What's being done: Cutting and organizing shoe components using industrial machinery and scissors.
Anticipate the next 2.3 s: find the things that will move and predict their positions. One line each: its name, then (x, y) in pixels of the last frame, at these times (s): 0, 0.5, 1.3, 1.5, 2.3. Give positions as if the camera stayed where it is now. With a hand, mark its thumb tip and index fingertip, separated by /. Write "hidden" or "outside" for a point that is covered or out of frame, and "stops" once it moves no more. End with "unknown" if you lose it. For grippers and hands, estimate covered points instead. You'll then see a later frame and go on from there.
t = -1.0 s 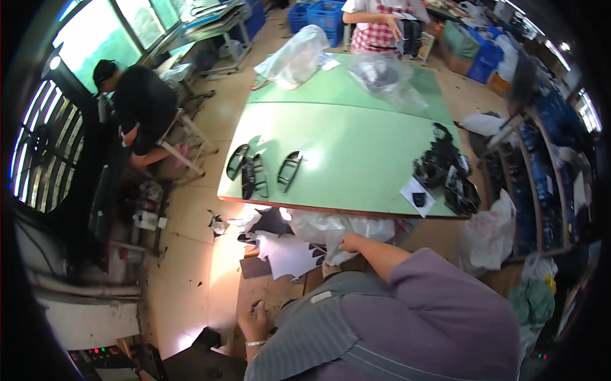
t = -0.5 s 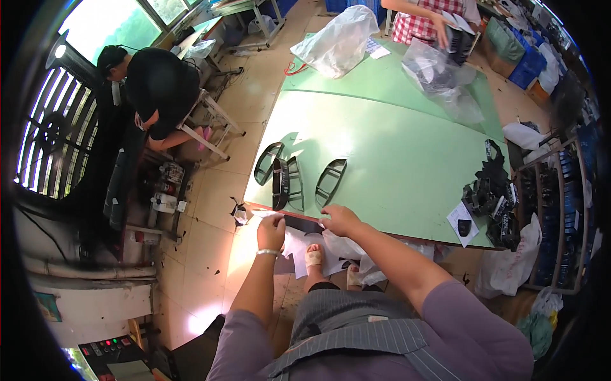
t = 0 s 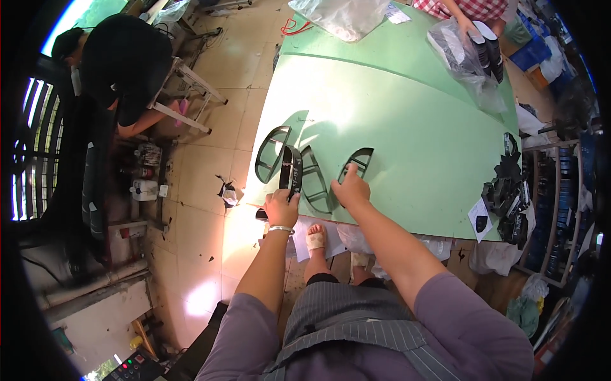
black curved metal cutting die: (272, 154) (272, 154) (272, 154) (272, 154) (308, 170)
black curved metal cutting die: (290, 172) (272, 146) (330, 176) (327, 177) (321, 171)
black curved metal cutting die: (314, 179) (314, 179) (342, 178) (341, 181) (334, 175)
black curved metal cutting die: (356, 167) (309, 170) (354, 175) stops
left hand: (297, 196)/(289, 193) (277, 171)/(273, 169) (328, 197)/(327, 199) (287, 169)/(281, 163) (309, 181)/(298, 170)
right hand: (337, 182)/(351, 168) (308, 195)/(314, 189) (341, 192)/(341, 187) (339, 193)/(345, 186) (349, 185)/(357, 182)

